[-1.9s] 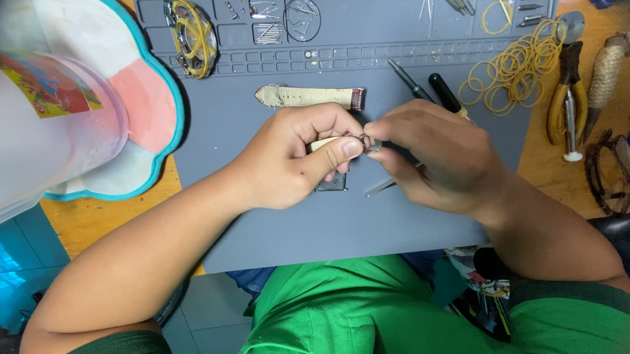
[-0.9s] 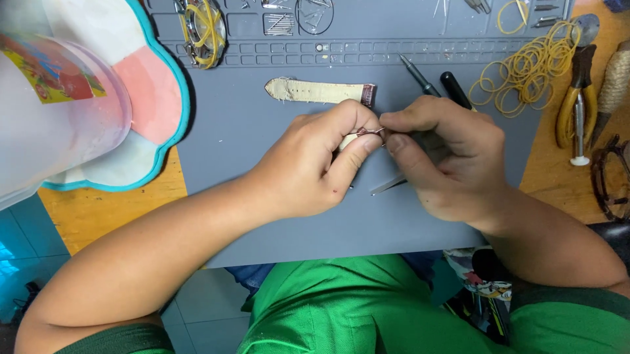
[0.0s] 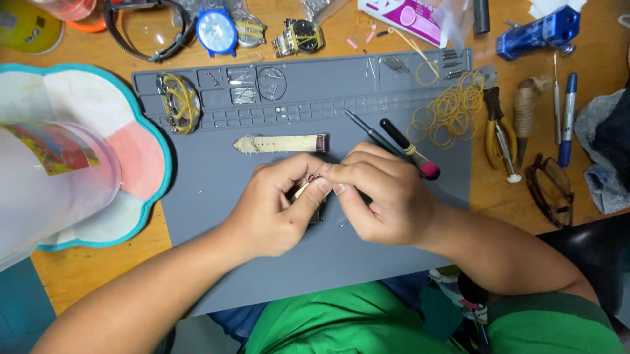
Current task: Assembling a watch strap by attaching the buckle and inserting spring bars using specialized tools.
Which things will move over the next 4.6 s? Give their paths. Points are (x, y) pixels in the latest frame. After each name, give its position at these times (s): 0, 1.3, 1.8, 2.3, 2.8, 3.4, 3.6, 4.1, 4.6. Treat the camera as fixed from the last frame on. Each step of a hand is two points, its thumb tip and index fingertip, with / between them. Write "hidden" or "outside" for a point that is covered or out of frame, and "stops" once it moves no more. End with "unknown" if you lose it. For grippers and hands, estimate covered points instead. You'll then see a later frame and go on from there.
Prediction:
short brown and cream watch strap: (301, 190) (306, 183) (303, 179) (294, 167) (283, 156) (342, 168) (343, 169) (339, 162) (335, 162)
silver watch buckle: (323, 179) (334, 176) (334, 170) (319, 154) (309, 143) (308, 141) (307, 150) stops
dark gray precision screwdriver: (379, 139) (379, 139) (379, 139) (379, 139) (378, 143) (461, 173) (433, 205) (378, 211) (375, 209)
left hand: (330, 181)/(334, 183) (331, 181)/(338, 188) (329, 180)/(331, 182) (314, 165)/(314, 168) (308, 154)/(309, 152) (319, 160)/(315, 151) (321, 164)/(320, 161) (317, 164)/(319, 164) (314, 160)/(319, 165)
right hand: (339, 179)/(326, 172) (352, 173)/(339, 170) (379, 141)/(368, 113) (379, 144)/(397, 131) (391, 150)/(389, 149) (418, 172)/(418, 142) (405, 195)/(396, 187) (355, 209)/(352, 185) (357, 200)/(350, 183)

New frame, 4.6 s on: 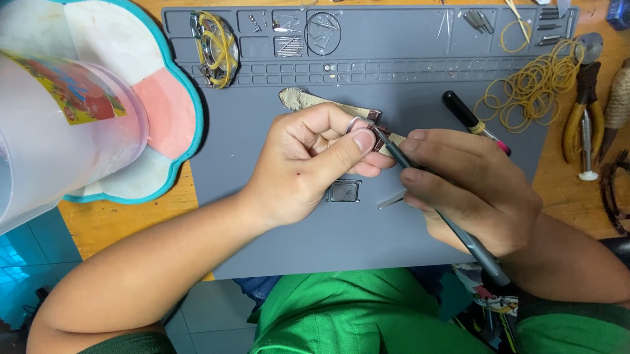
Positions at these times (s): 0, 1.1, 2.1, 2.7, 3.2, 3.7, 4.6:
short brown and cream watch strap: (394, 144) (392, 161) (393, 166) (407, 175) (427, 167) (427, 162) (428, 161)
silver watch buckle: (358, 125) (361, 139) (363, 144) (364, 142) (376, 150) (379, 150) (382, 158)
dark gray precision screwdriver: (445, 209) (457, 216) (468, 223) (554, 275) (470, 185) (477, 176) (475, 175)
left hand: (368, 139)/(372, 144) (369, 154)/(374, 156) (367, 153)/(384, 154) (372, 155)/(388, 154) (386, 161)/(401, 157) (381, 158)/(392, 145) (382, 158)/(393, 149)
right hand: (412, 191)/(409, 171) (417, 200)/(411, 181) (420, 203)/(413, 185) (475, 246)/(458, 210) (396, 165)/(410, 153) (403, 157)/(413, 151) (405, 158)/(415, 150)

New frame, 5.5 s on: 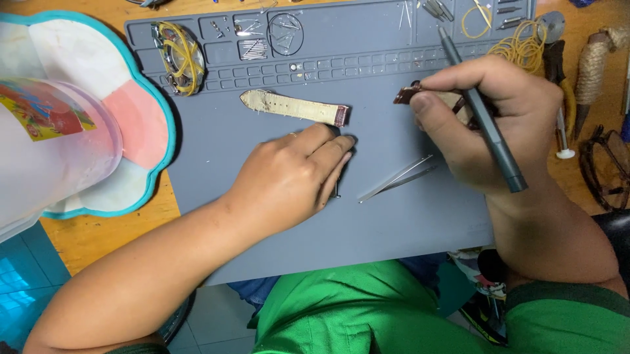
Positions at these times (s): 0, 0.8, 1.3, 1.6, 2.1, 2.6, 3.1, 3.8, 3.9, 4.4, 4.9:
short brown and cream watch strap: (441, 99) (396, 142) (402, 148) (399, 142) (480, 77) (537, 43) (408, 124) (393, 136) (390, 135) (406, 135) (406, 135)
silver watch buckle: hidden hidden hidden hidden hidden (351, 160) (351, 160) (363, 150) (363, 149) hidden hidden
dark gray precision screwdriver: (482, 113) (435, 147) (437, 162) (438, 159) (553, 120) (605, 79) (447, 138) (411, 129) (407, 132) (450, 108) (511, 76)
thin metal spring bar: hidden hidden hidden (359, 140) (381, 151) (385, 80) (389, 24) (389, 24) (389, 24) (389, 24) hidden
left hand: (346, 157)/(351, 140) (352, 154)/(356, 133) (357, 155)/(353, 157) (352, 154)/(354, 157) (368, 166)/(362, 174) (366, 40)/(356, 45) (362, 125)/(340, 127) (348, 158)/(353, 148) (349, 153)/(348, 153) (380, 152)/(354, 161) outside
right hand: (418, 94)/(428, 85) (375, 144)/(378, 136) (381, 145)/(391, 136) (385, 144)/(384, 138) (482, 71)/(480, 66) (552, 28)/(556, 21) (411, 134)/(412, 122) (393, 147)/(391, 130) (386, 150)/(390, 139) (412, 119)/(427, 111) (449, 77)/(483, 72)

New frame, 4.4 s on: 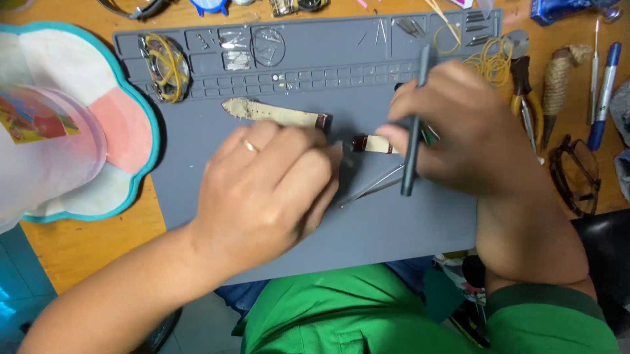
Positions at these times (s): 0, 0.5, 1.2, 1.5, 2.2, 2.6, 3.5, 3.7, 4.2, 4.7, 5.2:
short brown and cream watch strap: (379, 145) (379, 145) (379, 145) (379, 145) (370, 142) (380, 150) (341, 144) (343, 145) (343, 149) (324, 148) (370, 197)
dark gray precision screwdriver: (416, 118) (473, 90) (472, 89) (472, 92) (386, 135) (405, 115) (415, 143) (409, 141) (405, 143) (419, 122) (415, 57)
small metal buckle tongue: hidden hidden hidden hidden hidden hidden (351, 145) (353, 148) (354, 154) (361, 135) (387, 44)
brown leather keeper loop: hidden (397, 146) (397, 146) (397, 146) (386, 153) (380, 157) hidden hidden hidden hidden hidden
left hand: (343, 157)/(321, 166) (378, 0)/(368, 2) (338, 44)/(343, 29) (338, 43)/(337, 43) (329, 89)/(341, 77) (336, 160)/(338, 132) (324, 146)/(335, 139) (326, 150)/(336, 140) (328, 153)/(341, 142) (332, 146)/(338, 134) (353, 207)/(369, 202)
right hand: (383, 127)/(396, 120) (414, 89)/(444, 85) (415, 88)/(444, 83) (416, 88)/(442, 88) (360, 160)/(370, 133) (365, 132)/(376, 126) (372, 148)/(384, 136) (363, 161)/(381, 146) (357, 165)/(375, 152) (369, 138)/(393, 130) (397, 37)/(405, 38)

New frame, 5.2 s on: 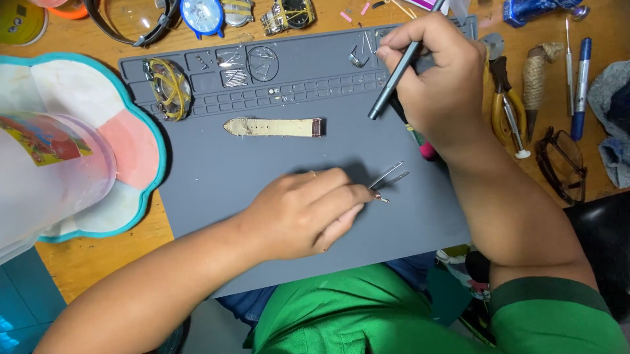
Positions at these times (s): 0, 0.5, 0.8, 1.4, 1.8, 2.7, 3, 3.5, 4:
short brown and cream watch strap: (372, 195) (284, 118) (325, 146) (326, 138) (340, 143) (346, 130) (346, 132) (348, 126) (355, 137)
dark gray precision screwdriver: (404, 62) (397, 124) (384, 134) (378, 131) (399, 143) stops
small metal buckle tongue: (377, 52) (366, 40) stops
brown leather keeper loop: hidden (267, 131) (308, 157) (307, 149) (323, 148) (319, 137) (321, 136) (324, 130) (331, 144)
left hand: (356, 202)/(371, 197) (290, 121)/(276, 92) (326, 148)/(329, 116) (321, 146)/(332, 119) (336, 156)/(330, 107) (326, 139)/(325, 125) (325, 141)/(324, 124) (327, 143)/(330, 114) (334, 157)/(334, 129)
right hand: (386, 45)/(393, 46) (368, 142)/(374, 121) (390, 133)/(378, 144) (407, 147)/(384, 148) (372, 131)/(366, 123) (371, 129)/(387, 127) (375, 128)/(385, 125) (369, 126)/(376, 108) (367, 132)/(367, 124)

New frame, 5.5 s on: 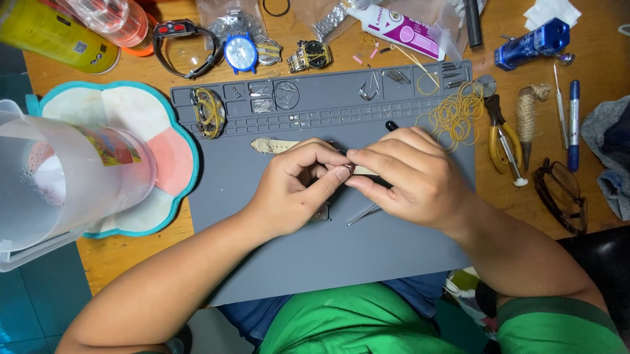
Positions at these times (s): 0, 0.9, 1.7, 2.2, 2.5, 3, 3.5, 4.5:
short brown and cream watch strap: (362, 170) (361, 171) (355, 172) (367, 180) (370, 176) (371, 180) (385, 168) (363, 174)
brown leather keeper loop: (349, 168) (348, 169) (348, 173) (348, 175) (349, 170) (349, 174) (331, 152) (337, 163)
left hand: (345, 171)/(349, 169) (343, 171)/(343, 171) (343, 169)/(346, 165) (340, 170)/(357, 167) (344, 175)/(351, 170) (351, 185)/(351, 177) (326, 153)/(338, 165) (330, 157)/(350, 166)
right hand: (347, 175)/(353, 155) (348, 172)/(357, 161) (346, 170)/(350, 156) (349, 182)/(354, 164) (348, 178)/(356, 160) (351, 173)/(350, 164) (356, 167)/(369, 148) (345, 193)/(364, 141)

